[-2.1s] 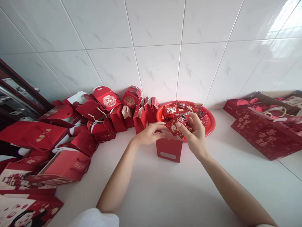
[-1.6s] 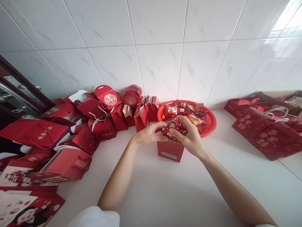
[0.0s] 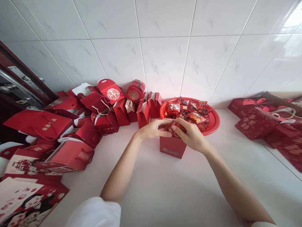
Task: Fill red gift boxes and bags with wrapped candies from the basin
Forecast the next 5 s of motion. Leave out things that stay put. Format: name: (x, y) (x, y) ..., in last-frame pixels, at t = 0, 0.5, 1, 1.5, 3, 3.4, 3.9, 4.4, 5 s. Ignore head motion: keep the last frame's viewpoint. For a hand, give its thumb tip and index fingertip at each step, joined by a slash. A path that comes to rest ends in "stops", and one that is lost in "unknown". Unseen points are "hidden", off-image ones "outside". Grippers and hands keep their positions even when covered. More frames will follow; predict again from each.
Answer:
red gift bag with window: (173, 145) (172, 145) (172, 145) (172, 142) (178, 144) (184, 145) (181, 144) (182, 143) (181, 137)
left hand: (174, 136)/(178, 126) (174, 135)/(179, 125) (174, 135)/(179, 127) (173, 135)/(177, 129) (172, 121)/(170, 107) (174, 124)/(173, 109) (173, 124)/(172, 118) (175, 125)/(173, 117) (166, 118)/(171, 111)
right hand: (173, 126)/(172, 129) (177, 132)/(171, 127) (177, 134)/(164, 125) (183, 121)/(183, 119) (187, 119)/(192, 124) (192, 117)/(187, 116) (191, 119)/(187, 120) (189, 117)/(186, 115) (193, 115)/(190, 117)

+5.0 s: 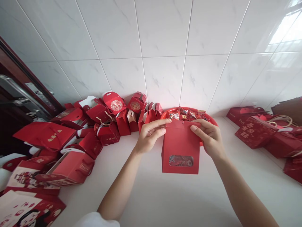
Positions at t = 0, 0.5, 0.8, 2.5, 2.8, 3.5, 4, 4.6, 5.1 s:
red gift bag with window: (181, 147) (180, 146) (181, 145) (280, 146) (275, 145) (270, 142) stops
red gift bag with window: (144, 119) (144, 119) (144, 119) (144, 119) (144, 119) (144, 119) (144, 127) (148, 140) (183, 166)
right hand: (192, 125)/(189, 127) (191, 126)/(187, 128) (194, 127)/(191, 130) (290, 142)/(299, 143) (287, 139)/(296, 141) (233, 139)/(235, 134) (213, 147)/(210, 144) stops

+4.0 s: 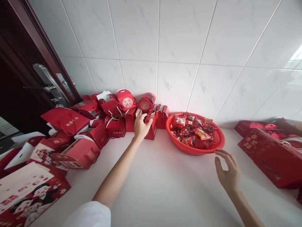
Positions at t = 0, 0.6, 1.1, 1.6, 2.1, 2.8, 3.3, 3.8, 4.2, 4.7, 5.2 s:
red gift bag with window: (151, 126) (153, 138) (185, 169) (185, 175) stops
red and yellow candy packets: (202, 134) (202, 134) (202, 134) (202, 134) (202, 134) (202, 134) (203, 134) (202, 126) (207, 124) (220, 125) (219, 125)
left hand: (150, 119)/(148, 116) (148, 117)/(149, 116) (179, 138)/(183, 139) (181, 160)/(177, 161) (163, 140)/(162, 137) (188, 136)/(190, 132) (199, 132)/(192, 132) (200, 126)/(199, 121) (204, 131)/(203, 127) (197, 133)/(199, 124) (196, 132)/(199, 131)
right hand: (217, 157)/(214, 153) (215, 157)/(212, 154) (216, 157)/(212, 154) (215, 157)/(212, 155) (215, 157)/(211, 155) (216, 157)/(211, 155) (215, 144)/(211, 145) (204, 123)/(203, 127) (209, 121)/(207, 122) (219, 123)/(221, 124) (218, 122)/(220, 123)

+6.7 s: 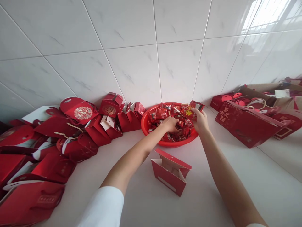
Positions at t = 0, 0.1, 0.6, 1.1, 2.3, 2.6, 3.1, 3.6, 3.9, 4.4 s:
left hand: (178, 133)/(178, 126) (178, 134)/(179, 125) (179, 131)/(179, 127) (174, 120)/(180, 118) (169, 112)/(176, 111) (167, 112)/(176, 112) (169, 118)/(174, 119) (177, 133)/(183, 130) (176, 134)/(181, 128) (178, 112)/(178, 111)

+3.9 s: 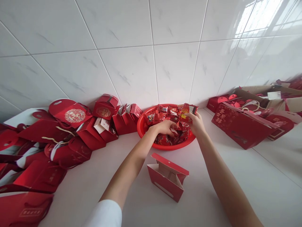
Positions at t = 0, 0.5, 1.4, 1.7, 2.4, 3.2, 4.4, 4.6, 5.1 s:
red gift bag with window: (167, 178) (167, 178) (167, 178) (167, 178) (167, 178) (167, 178) (167, 178) (167, 178) (166, 160)
red and yellow candy packets: (186, 113) (186, 114) (186, 114) (186, 114) (192, 114) (193, 114) (185, 116) (186, 122) (188, 126)
red candy packet with white label: hidden (172, 115) (175, 113) (177, 113) (187, 108) (185, 109) (171, 122) (167, 129) (170, 139)
left hand: (173, 136)/(179, 131) (175, 115)/(175, 113) (177, 115)/(176, 110) (178, 115)/(176, 109) (181, 132)/(185, 123) (176, 139)/(175, 135) (169, 132)/(171, 123) (158, 144)/(160, 127) (161, 157)/(163, 150)
right hand: (184, 113)/(187, 112) (184, 111)/(186, 111) (179, 114)/(181, 111) (179, 114)/(181, 111) (190, 110)/(194, 109) (188, 110)/(192, 109) (174, 123)/(176, 117) (171, 132)/(179, 121) (173, 138)/(179, 127)

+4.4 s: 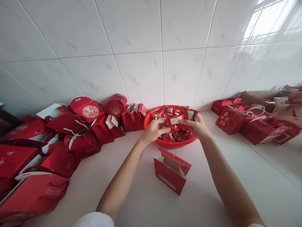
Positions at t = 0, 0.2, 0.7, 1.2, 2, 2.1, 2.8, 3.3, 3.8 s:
red gift bag with window: (171, 172) (171, 172) (170, 156) (168, 158) (168, 156) (168, 157) (160, 159) (161, 159) (163, 162)
red and yellow candy packets: (189, 115) (190, 119) (192, 123) (181, 128) (177, 128) (177, 129) (175, 129) (173, 130) (171, 132)
red candy packet with white label: (176, 120) (173, 126) (175, 133) (168, 138) hidden hidden hidden hidden hidden
left hand: (174, 129)/(176, 121) (164, 138)/(165, 124) (166, 151)/(168, 145) (166, 149)/(167, 138) (165, 146)/(166, 139) (165, 145)/(166, 139) (157, 138)/(157, 133) (154, 138)/(154, 134) (155, 139)/(157, 135)
right hand: (179, 121)/(181, 116) (176, 128)/(184, 119) (178, 133)/(183, 124) (170, 137)/(172, 126) (171, 132)/(175, 126) (174, 131)/(176, 125) (172, 125)/(173, 122) (171, 125)/(175, 126) (171, 128)/(174, 131)

